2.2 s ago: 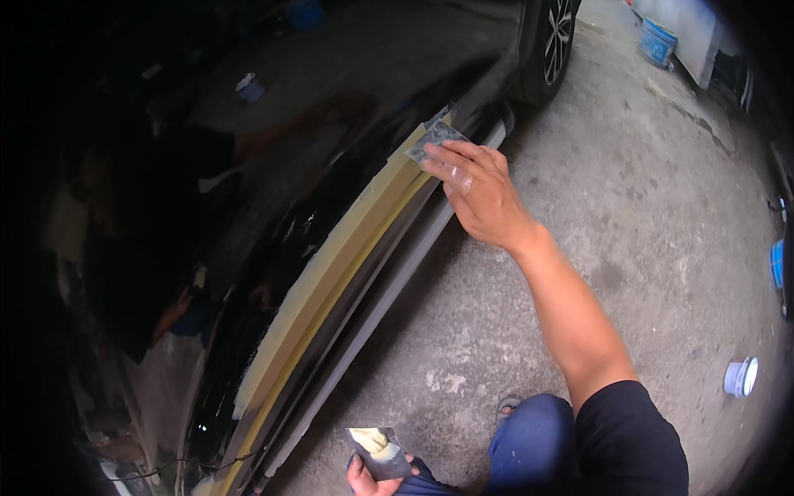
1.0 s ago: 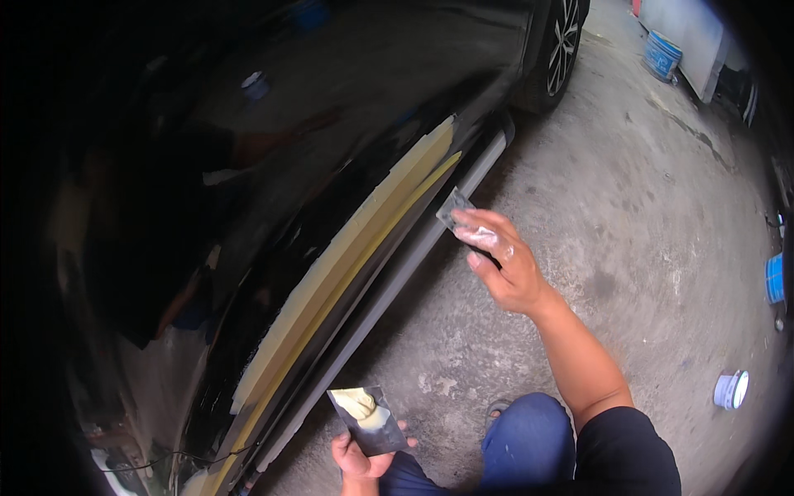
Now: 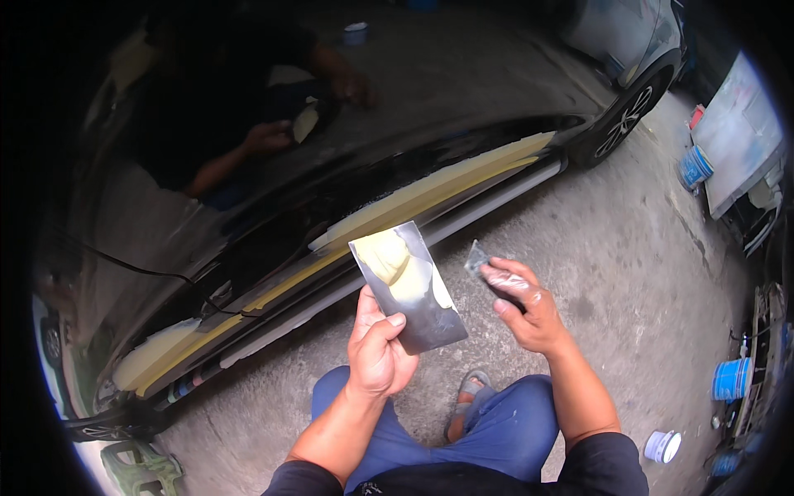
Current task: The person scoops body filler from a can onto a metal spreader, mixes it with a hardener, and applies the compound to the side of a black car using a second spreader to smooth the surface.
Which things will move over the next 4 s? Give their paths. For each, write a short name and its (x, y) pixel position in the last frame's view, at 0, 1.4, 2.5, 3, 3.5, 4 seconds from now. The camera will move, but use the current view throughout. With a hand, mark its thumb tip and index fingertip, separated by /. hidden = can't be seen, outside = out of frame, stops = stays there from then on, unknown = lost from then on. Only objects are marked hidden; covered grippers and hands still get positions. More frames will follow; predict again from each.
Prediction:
wide metal spreader with yellow filler: (408, 286) (367, 362) (248, 258) (231, 242) (233, 247) (234, 248)
small dark metal spreader: (490, 272) (392, 344) (398, 268) (356, 252) (350, 259) (342, 261)
left hand: (400, 321)/(392, 267) (353, 355)/(366, 325) (230, 290)/(226, 244) (219, 273)/(213, 221) (219, 278)/(214, 227) (219, 280)/(216, 226)
right hand: (496, 305)/(490, 277) (434, 373)/(386, 351) (394, 302)/(393, 277) (343, 280)/(336, 269) (333, 286)/(327, 273) (325, 288)/(320, 275)

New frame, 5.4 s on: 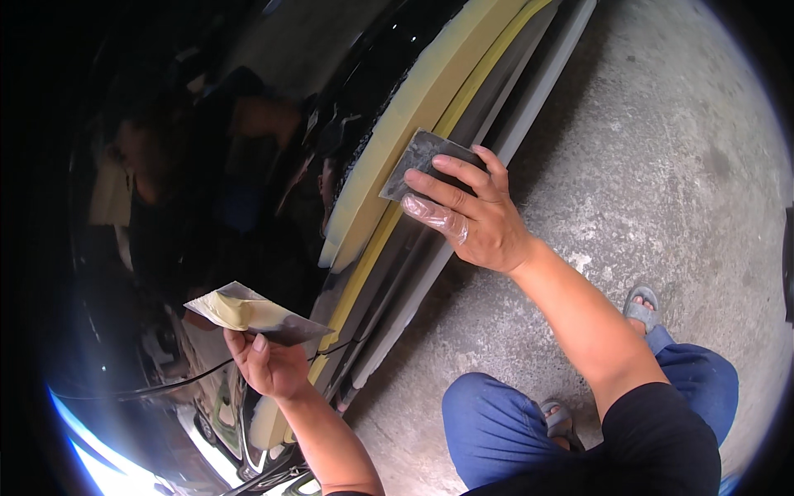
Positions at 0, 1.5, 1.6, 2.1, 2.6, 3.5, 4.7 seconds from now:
small dark metal spreader: (428, 172) (401, 242) (397, 238) (430, 166) (450, 150) (467, 122) (513, 61)
right hand: (434, 213)/(406, 210) (403, 287)/(378, 282) (400, 279)/(376, 274) (436, 210)/(407, 206) (456, 196)/(425, 189) (477, 160)/(449, 153) (515, 103)/(517, 57)

